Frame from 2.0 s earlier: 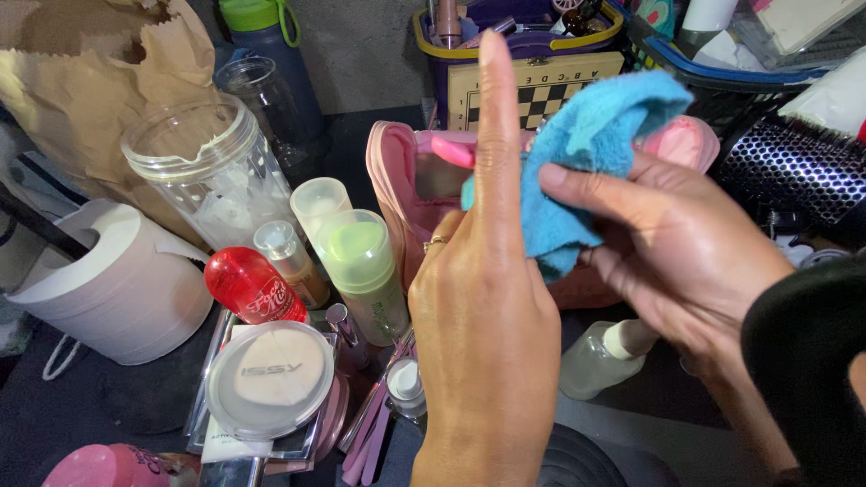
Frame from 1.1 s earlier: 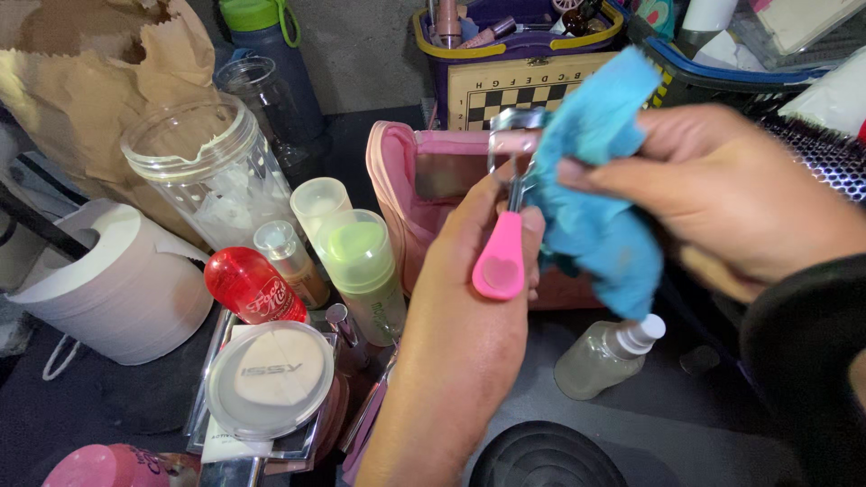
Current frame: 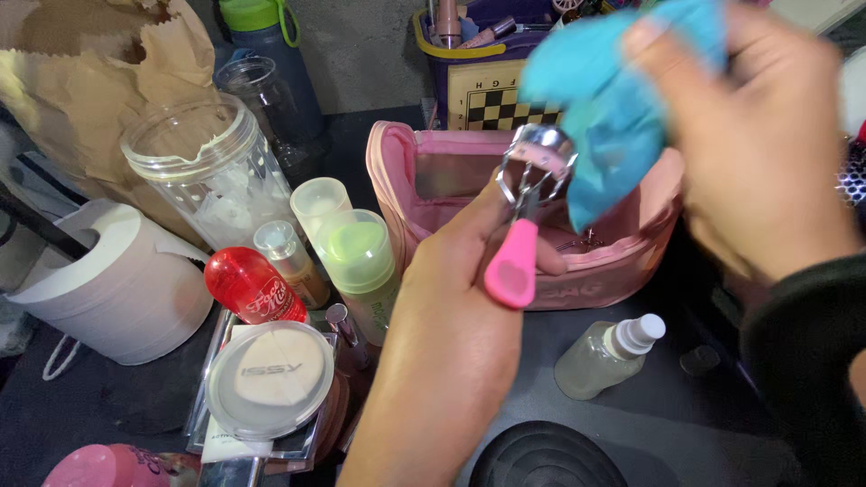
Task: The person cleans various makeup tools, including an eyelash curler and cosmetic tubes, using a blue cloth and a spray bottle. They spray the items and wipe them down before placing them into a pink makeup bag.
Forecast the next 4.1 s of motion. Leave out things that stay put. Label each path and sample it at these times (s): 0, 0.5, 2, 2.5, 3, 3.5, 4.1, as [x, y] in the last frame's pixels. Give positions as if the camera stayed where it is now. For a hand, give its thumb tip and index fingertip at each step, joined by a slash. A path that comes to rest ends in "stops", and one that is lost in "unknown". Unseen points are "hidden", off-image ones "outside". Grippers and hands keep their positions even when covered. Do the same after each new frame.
eyelash curler with pink handles: [525, 206] [543, 233] [512, 200] [515, 185] [518, 169] [511, 152] [498, 151]
blue cloth: [616, 95] [556, 179] [596, 114] [529, 210] [630, 165] [544, 260] [543, 296]
left hand: [529, 237]/[550, 189] [517, 231]/[519, 173] [507, 226]/[513, 179] [534, 198]/[500, 140] [490, 198]/[488, 159] [518, 207]/[500, 143] [489, 180]/[516, 169]
right hand: [618, 37]/[597, 64] [552, 143]/[536, 148] [620, 96]/[596, 78] [538, 246]/[523, 180] [658, 163]/[618, 149] [557, 244]/[525, 234] [551, 253]/[497, 265]

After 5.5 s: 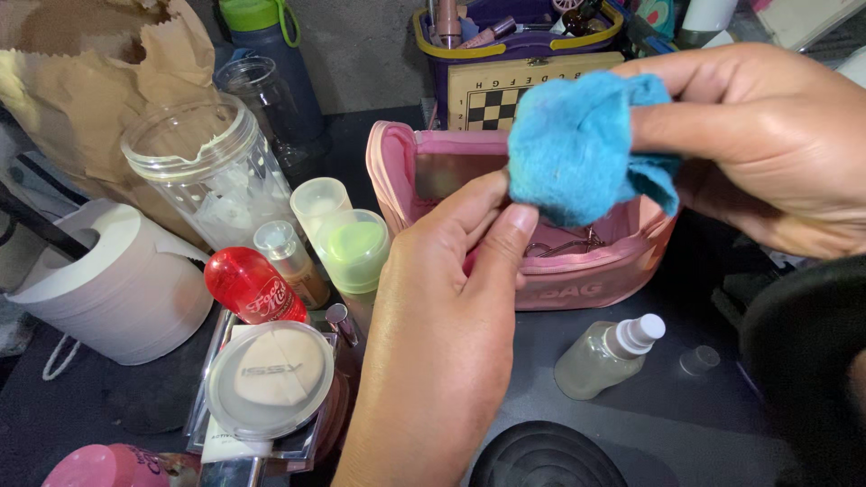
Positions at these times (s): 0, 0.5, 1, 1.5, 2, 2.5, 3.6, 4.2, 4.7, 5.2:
eyelash curler with pink handles: hidden hidden hidden [540, 193] [511, 175] [488, 196] [512, 113] [472, 121] [485, 109] [447, 113]
blue cloth: [579, 146] [574, 168] [594, 175] [583, 159] [602, 114] [519, 144] [539, 181] [567, 270] [581, 235] [576, 215]
left hand: [528, 213]/[545, 187] [535, 219]/[550, 196] [538, 216]/[557, 192] [535, 202]/[551, 173] [499, 186]/[528, 172] [506, 190]/[515, 171] [519, 150]/[549, 168] [486, 119]/[507, 112] [490, 136]/[513, 93] [463, 119]/[485, 122]
right hand: [616, 116]/[572, 117] [570, 160]/[528, 134] [600, 127]/[568, 150] [608, 125]/[564, 145] [646, 65]/[587, 70] [541, 146]/[515, 146] [543, 161]/[529, 183] [549, 225]/[540, 193] [548, 231]/[534, 214] [590, 167]/[552, 197]

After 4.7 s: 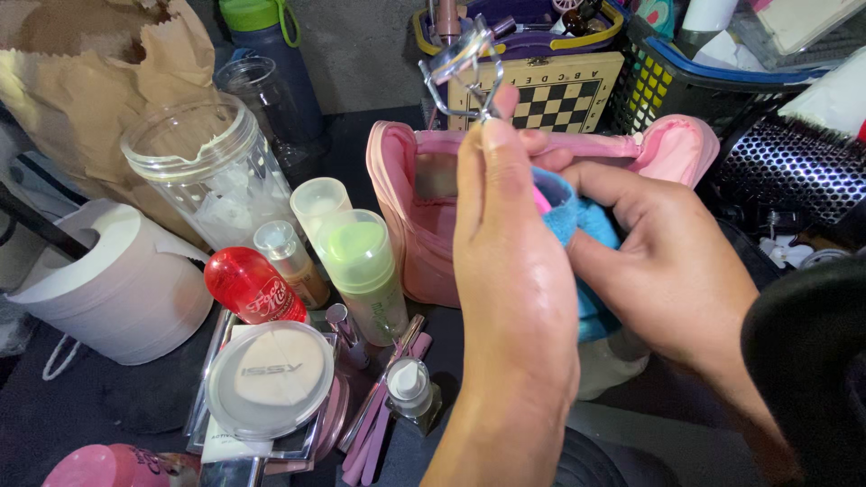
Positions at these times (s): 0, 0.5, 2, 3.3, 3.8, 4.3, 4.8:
eyelash curler with pink handles: [483, 111] [445, 116] [391, 341] hidden hidden hidden hidden
blue cloth: [579, 237] [574, 217] [637, 179] [530, 252] [521, 253] [564, 191] [639, 98]
silver cosmetic tube: hidden hidden hidden hidden hidden [511, 198] [558, 93]
left hand: [488, 139]/[511, 95] [461, 122]/[483, 124] [381, 371]/[380, 302] [505, 280]/[494, 298] [515, 301]/[502, 294] [497, 227]/[489, 215] [506, 144]/[539, 132]
right hand: [547, 233]/[532, 216] [588, 169]/[550, 199] [629, 125]/[642, 35] [547, 274]/[520, 259] [525, 285]/[509, 260] [525, 177]/[526, 159] outside/[621, 10]

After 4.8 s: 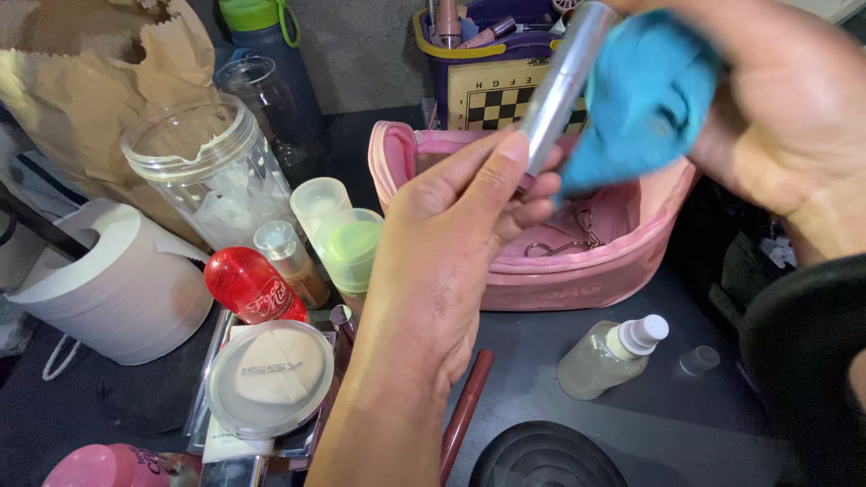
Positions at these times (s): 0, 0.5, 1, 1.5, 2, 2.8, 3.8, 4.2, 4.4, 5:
blue cloth: [643, 97] [643, 103] [664, 355] [651, 314] [620, 245] [628, 184] [653, 302] [630, 59] [538, 149] [540, 116]
silver cosmetic tube: [562, 92] [496, 112] [499, 150] [489, 170] [493, 141] [508, 153] [517, 154] [538, 150] [514, 129] [524, 136]
clear spray bottle with white nozzle: [606, 357] [606, 357] [606, 357] [608, 305] [590, 161] [600, 211] [595, 353] stops
left hand: [511, 142]/[542, 130] [535, 164]/[518, 123] [533, 190]/[515, 161] [519, 210]/[498, 192] [487, 131]/[500, 121] [478, 131]/[507, 128] [494, 145]/[521, 126] [522, 150]/[533, 110] [498, 129]/[509, 85] [504, 138]/[510, 90]
right hand: outside/[625, 9] [719, 90]/[699, 42] [634, 395]/[588, 287] [581, 328]/[633, 216] [559, 157]/[573, 30] [556, 226]/[550, 101] [645, 285]/[645, 223] [637, 94]/[657, 38] [549, 178]/[547, 130] [544, 133]/[525, 88]

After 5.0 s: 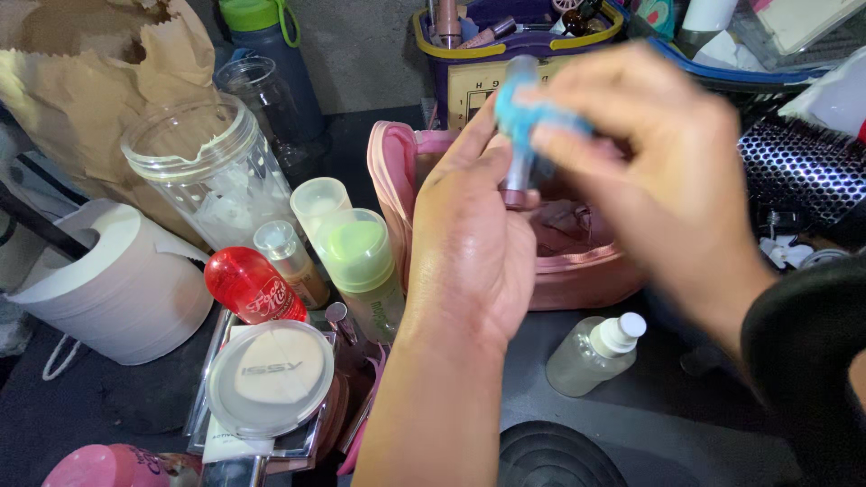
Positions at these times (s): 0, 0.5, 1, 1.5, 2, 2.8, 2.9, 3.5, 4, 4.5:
blue cloth: [534, 115] [499, 161] [522, 136] [549, 105] [625, 52] [547, 100] [558, 87] [584, 141] [544, 78] [591, 107]
silver cosmetic tube: [520, 135] [477, 87] [497, 116] [517, 130] [503, 107] [477, 105] [453, 70] [395, 36] [499, 40] hidden
left hand: [500, 137]/[506, 89] [443, 122]/[478, 81] [490, 128]/[508, 90] [517, 152]/[512, 94] [520, 134]/[497, 89] [547, 101]/[547, 110] [519, 82]/[518, 96] [443, 56]/[448, 84] [473, 76]/[521, 83] [582, 167]/[589, 155]
right hand: [538, 132]/[519, 87] [501, 191]/[495, 129] [529, 166]/[507, 112] [563, 71]/[537, 48] outside [594, 32]/[563, 44] [601, 17]/[574, 25] [597, 90]/[562, 102] [516, 119]/[513, 59] outside/[588, 28]

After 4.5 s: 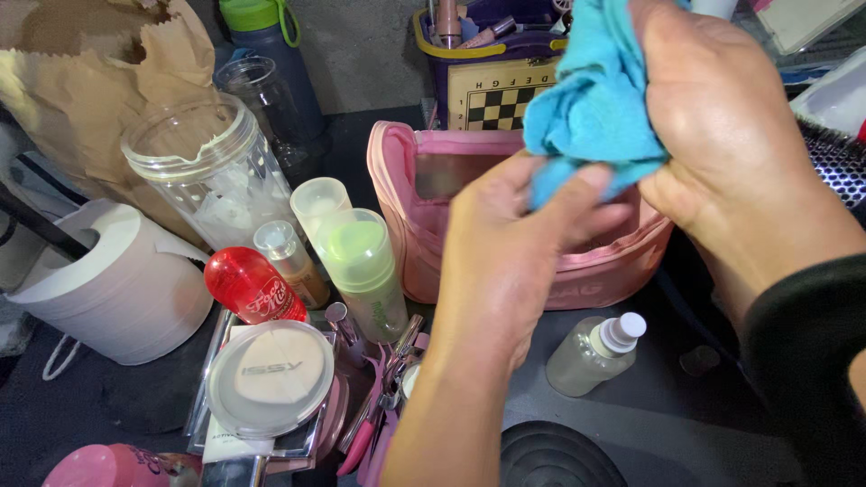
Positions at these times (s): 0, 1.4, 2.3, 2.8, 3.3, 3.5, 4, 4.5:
blue cloth: [595, 108] [562, 135] [564, 157] [563, 143] [551, 156] [590, 161] [557, 163] [543, 177]
silver cosmetic tube: hidden [550, 74] [517, 76] [520, 107] [525, 117] [564, 102] hidden hidden
left hand: [585, 168]/[593, 156] [552, 173]/[579, 154] [520, 123]/[517, 90] [469, 77]/[523, 73] [464, 59]/[520, 63] [522, 79]/[549, 52] [548, 114]/[531, 57] [480, 97]/[497, 35]
right hand: outside/[593, 29] [600, 96]/[572, 97] [594, 116]/[556, 102] [565, 154]/[554, 122] [560, 163]/[544, 141] [622, 108]/[561, 116] [548, 183]/[520, 174] [582, 153]/[534, 178]

